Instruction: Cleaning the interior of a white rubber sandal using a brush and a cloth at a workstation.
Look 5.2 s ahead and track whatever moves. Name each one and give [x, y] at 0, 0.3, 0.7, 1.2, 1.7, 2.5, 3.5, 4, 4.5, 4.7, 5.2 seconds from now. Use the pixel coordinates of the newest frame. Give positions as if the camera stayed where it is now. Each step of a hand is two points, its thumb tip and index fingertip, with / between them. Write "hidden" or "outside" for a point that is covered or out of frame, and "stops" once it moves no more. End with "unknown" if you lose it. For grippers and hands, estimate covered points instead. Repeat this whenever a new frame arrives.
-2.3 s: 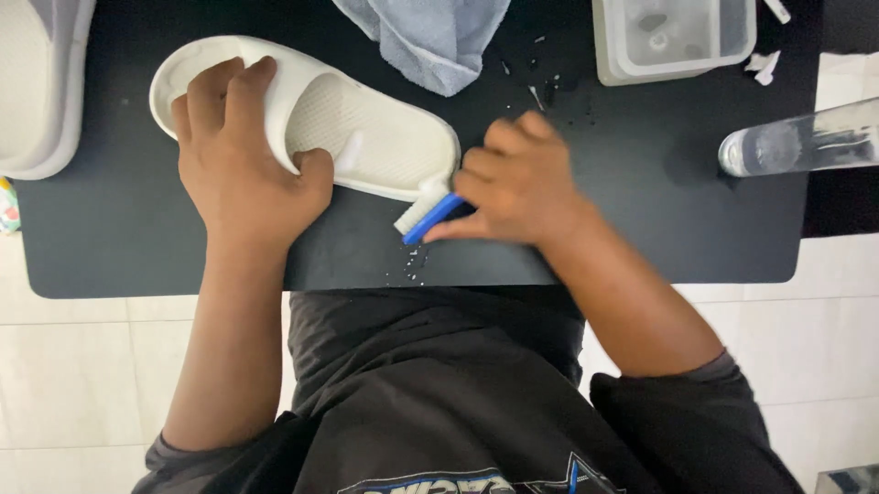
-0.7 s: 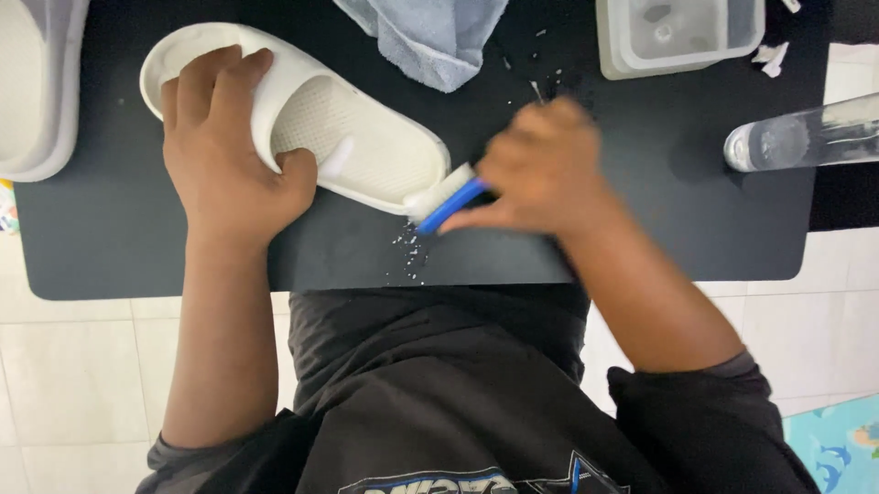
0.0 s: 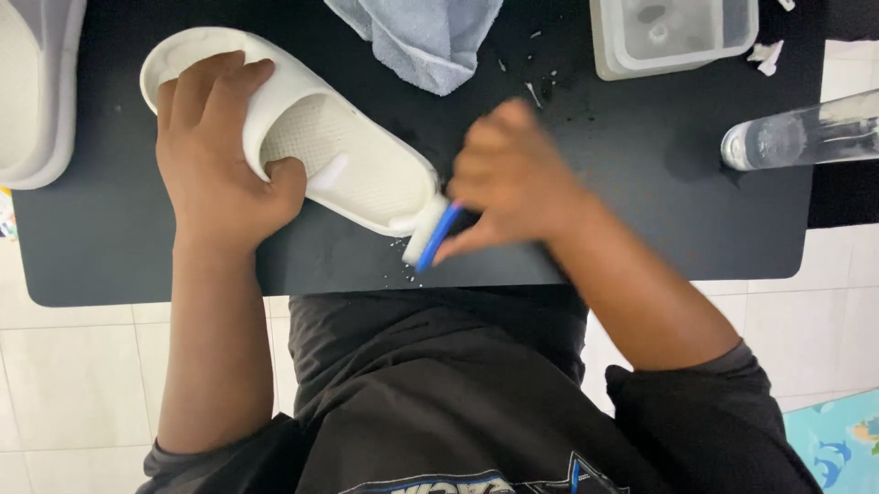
white slide sandal: [291, 130] [289, 131] [289, 142] [288, 145] [285, 153] [293, 149] [297, 139] [293, 138] [295, 144] [292, 150] [281, 156]
blue and red scrub brush: [456, 203] [474, 179] [443, 226] [481, 163] [441, 220] [479, 176] [491, 178] [445, 229] [514, 98] [513, 106] [572, 106]
left hand: [281, 164]/[266, 72] [281, 165]/[268, 71] [276, 169]/[277, 80] [276, 169]/[277, 84] [269, 167]/[280, 91] [279, 166]/[278, 87] [287, 165]/[277, 80] [283, 164]/[271, 77] [281, 165]/[264, 77] [286, 165]/[239, 62] [299, 174]/[231, 68]
right hand: [432, 270]/[467, 201] [444, 252]/[487, 178] [417, 294]/[457, 219] [446, 237]/[493, 161] [414, 289]/[457, 212] [446, 255]/[494, 175] [447, 243]/[506, 178] [409, 288]/[457, 225] [504, 103]/[512, 93] [502, 109]/[511, 81] [575, 122]/[586, 95]

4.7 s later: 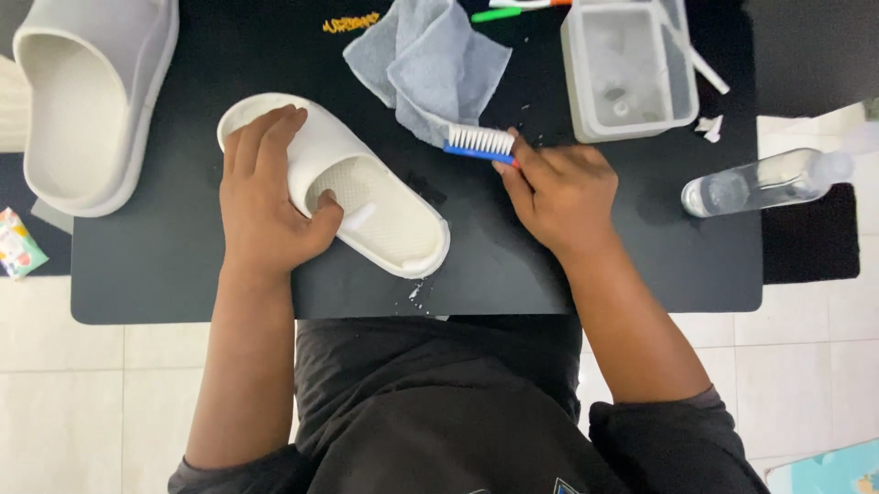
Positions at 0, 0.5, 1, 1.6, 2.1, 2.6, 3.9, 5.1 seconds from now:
white slide sandal: [335, 184] [327, 188] [326, 190] [324, 191] [313, 189] [246, 163] [274, 141] [296, 156]
blue and red scrub brush: [512, 156] [559, 159] [553, 159] stops
light blue cloth: [429, 69] [429, 69] [429, 69] [429, 69] [408, 86] [438, 185] [293, 263] [405, 220]
left hand: [329, 196]/[303, 116] [339, 203]/[297, 120] [339, 202]/[294, 120] [337, 197]/[296, 122] [314, 179]/[276, 120] [171, 177]/[126, 133] [144, 117]/[108, 84] [278, 189]/[265, 125]
right hand: [504, 158]/[511, 137] [563, 171]/[570, 150] [554, 170]/[562, 149] [470, 139]/[485, 101] [409, 130]/[384, 87] [422, 235]/[403, 215] [345, 288]/[279, 277] [422, 247]/[403, 244]

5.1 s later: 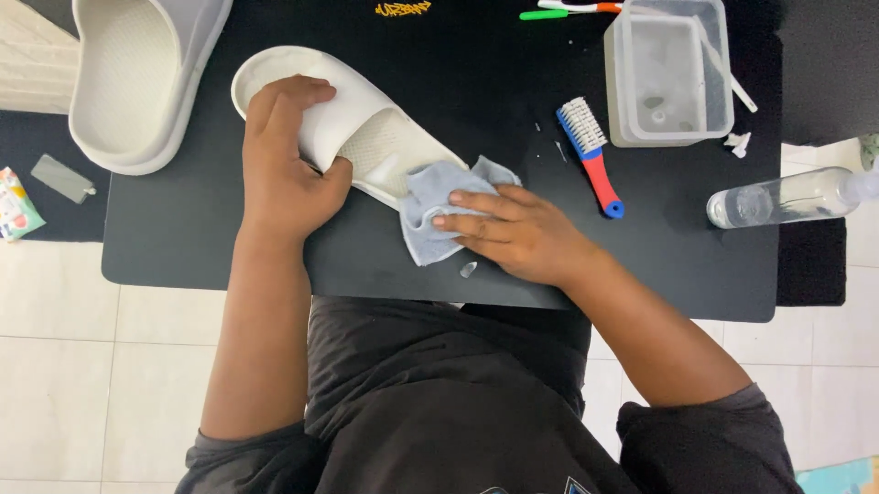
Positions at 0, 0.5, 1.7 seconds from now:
light blue cloth: [446, 206] [491, 155] [469, 268]
left hand: [332, 163]/[330, 97] [336, 158]/[327, 95] [346, 138]/[338, 94]
right hand: [461, 234]/[445, 229] [516, 192]/[489, 179] [497, 314]/[457, 285]

